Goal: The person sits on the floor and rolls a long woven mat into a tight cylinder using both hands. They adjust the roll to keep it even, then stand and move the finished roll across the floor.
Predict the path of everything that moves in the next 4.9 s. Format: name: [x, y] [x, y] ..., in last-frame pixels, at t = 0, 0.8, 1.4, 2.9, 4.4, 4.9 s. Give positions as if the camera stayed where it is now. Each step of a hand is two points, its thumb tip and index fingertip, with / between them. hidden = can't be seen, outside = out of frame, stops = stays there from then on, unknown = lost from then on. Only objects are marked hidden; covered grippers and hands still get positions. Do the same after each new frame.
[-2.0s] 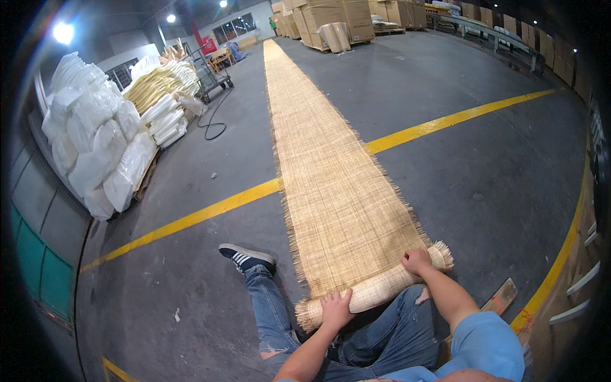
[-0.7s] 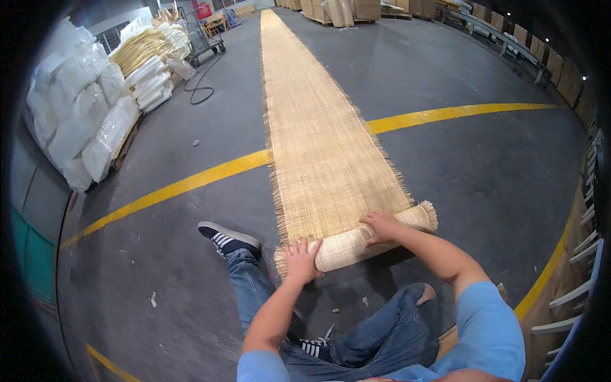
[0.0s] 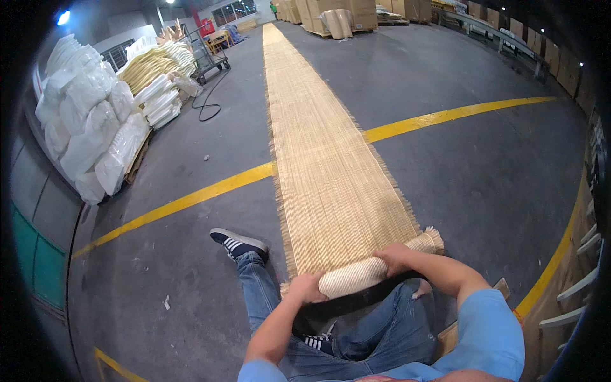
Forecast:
long woven rattan mat: [362, 271] [353, 261] [346, 239] [361, 271] [350, 265] [366, 262]
left hand: [327, 300]/[324, 273] [328, 286]/[320, 252] [321, 270]/[315, 237] [288, 272]/[273, 270] [289, 283]/[274, 272] [296, 279]/[282, 269]
right hand: [388, 276]/[375, 257] [378, 285]/[364, 253] [375, 251]/[358, 219] [395, 275]/[380, 241] [379, 246]/[381, 214] [436, 234]/[433, 231]

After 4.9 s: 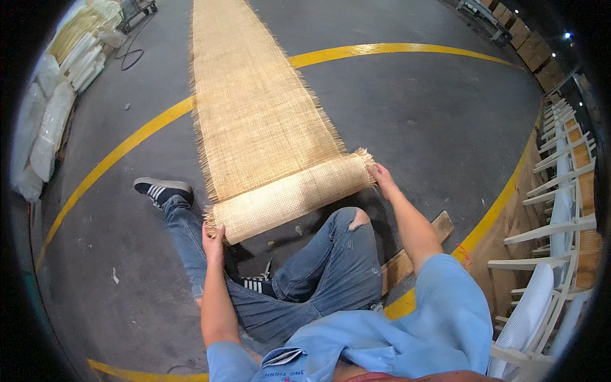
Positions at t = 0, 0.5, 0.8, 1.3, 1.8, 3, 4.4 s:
long woven rattan mat: [291, 196] [292, 207] [289, 205] [281, 190] [277, 175] [269, 165] [286, 190]
left hand: [222, 224]/[207, 216] [223, 238]/[210, 238] [219, 226]/[200, 231] [272, 223]/[258, 197] [261, 201]/[245, 170] [210, 200]/[207, 201] [206, 226]/[207, 222]
right hand: [365, 164]/[361, 162] [361, 171]/[359, 166] [349, 169]/[354, 167] [341, 148]/[350, 142] [346, 153]/[350, 144] [339, 141]/[340, 138] [371, 157]/[367, 156]

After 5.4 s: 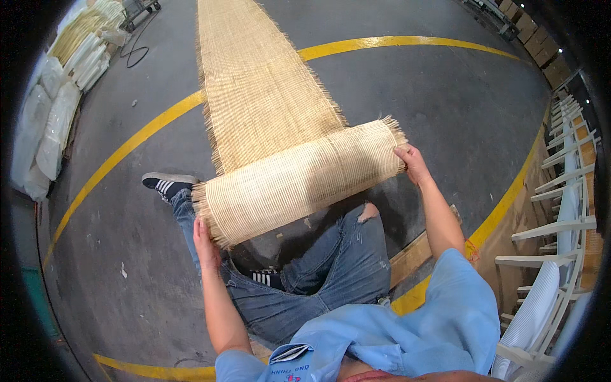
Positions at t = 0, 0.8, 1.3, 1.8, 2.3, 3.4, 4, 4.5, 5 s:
long woven rattan mat: [301, 180] [304, 186] [301, 185] [301, 182] [302, 185] [310, 167] [333, 198] [308, 193] [322, 190]
left hand: [200, 219]/[205, 209] [223, 211]/[227, 207] [224, 214]/[222, 208] [226, 213]/[223, 207] [227, 216]/[221, 215] [205, 222]/[185, 204] [193, 299]/[158, 271] [201, 241]/[195, 235] [163, 265]/[169, 241]
right hand: [394, 147]/[389, 143] [381, 143]/[377, 150] [381, 142]/[374, 151] [382, 145]/[374, 152] [372, 152]/[371, 157] [430, 131]/[422, 126] [474, 173]/[463, 158] [416, 149]/[414, 145] [459, 151]/[441, 148]

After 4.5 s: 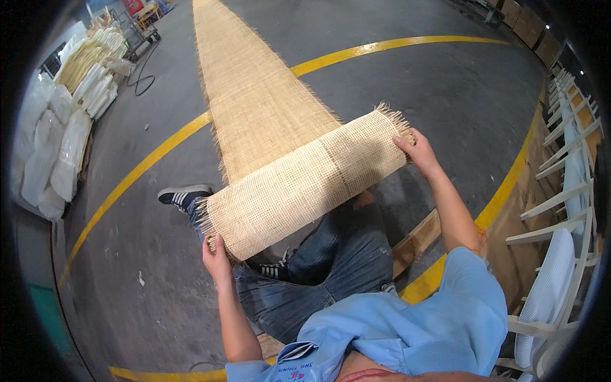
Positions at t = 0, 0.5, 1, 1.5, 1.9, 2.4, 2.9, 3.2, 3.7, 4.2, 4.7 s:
long woven rattan mat: [305, 183] [314, 177] [324, 173] [327, 197] [329, 195] [320, 195] [321, 195] [324, 190] [335, 198] [323, 203] [331, 205]
left hand: [217, 235]/[212, 232] [182, 253]/[188, 236] [146, 262]/[150, 237] [195, 247]/[182, 226] [205, 244]/[197, 225] [203, 235]/[203, 225] [204, 240]/[213, 230] [216, 258]/[205, 239] [223, 263]/[209, 245] [218, 258]/[201, 241] [222, 270]/[231, 265]
right hand: [395, 136]/[396, 134] [437, 132]/[421, 133] [462, 135]/[442, 128] [430, 142]/[414, 145] [428, 135]/[409, 144] [420, 132]/[404, 140] [390, 149]/[388, 153] [399, 140]/[391, 144] [428, 152]/[416, 147] [412, 176]/[405, 162] [415, 183]/[409, 169]

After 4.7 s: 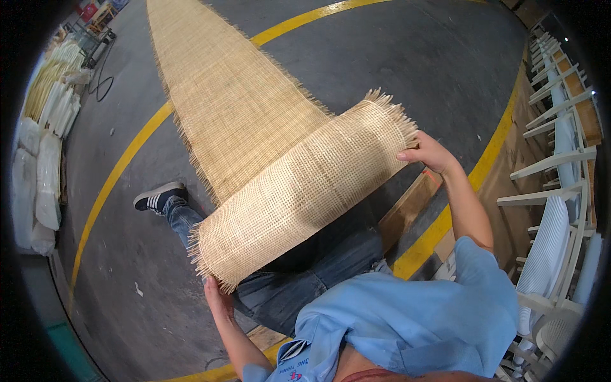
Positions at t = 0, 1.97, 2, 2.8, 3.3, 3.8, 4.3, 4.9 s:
long woven rattan mat: [305, 189] [292, 175] [287, 175] [285, 165] [283, 166] [284, 169] [289, 172] [309, 198]
left hand: [207, 274]/[215, 264] [185, 220]/[197, 216] [181, 221]/[192, 215] [223, 210]/[212, 211] [218, 213]/[227, 213] [193, 267]/[202, 251] [214, 274]/[217, 261] [229, 308]/[232, 296]
right hand: [398, 155]/[389, 138] [369, 134]/[370, 123] [364, 129]/[366, 118] [345, 104]/[342, 111] [353, 125]/[351, 126] [426, 121]/[413, 106] [447, 104]/[427, 91] [462, 115]/[447, 102]

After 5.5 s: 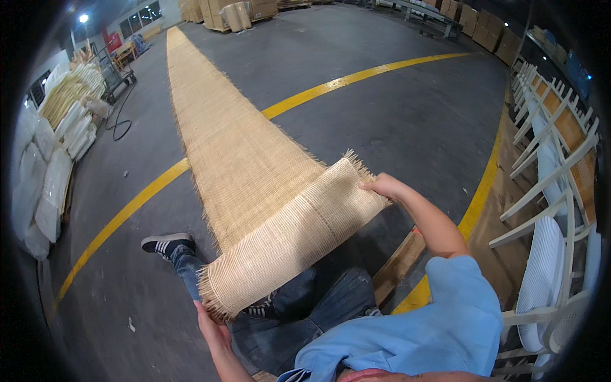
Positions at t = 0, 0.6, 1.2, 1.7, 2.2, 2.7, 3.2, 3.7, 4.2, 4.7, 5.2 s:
long woven rattan mat: [294, 239] [291, 229] [289, 228] [288, 225] [287, 219] [282, 225] [268, 217] [265, 201] [254, 190] [254, 180] [248, 187]
left hand: [197, 301]/[208, 291] [232, 292]/[226, 281] [236, 278]/[232, 278] [233, 260]/[233, 263] [229, 247]/[230, 249] [224, 262]/[226, 264] [215, 258]/[208, 255] [215, 234]/[211, 241] [204, 223]/[191, 227] [253, 211]/[244, 189] [246, 218]/[233, 196]
right hand: [359, 187]/[367, 192] [346, 183]/[356, 180] [345, 181]/[354, 178] [345, 176]/[341, 184] [344, 192]/[344, 191] [343, 186]/[341, 196] [320, 178]/[326, 185] [323, 168]/[330, 153] [278, 208]/[258, 182] [274, 188]/[259, 163] [389, 265]/[409, 251]

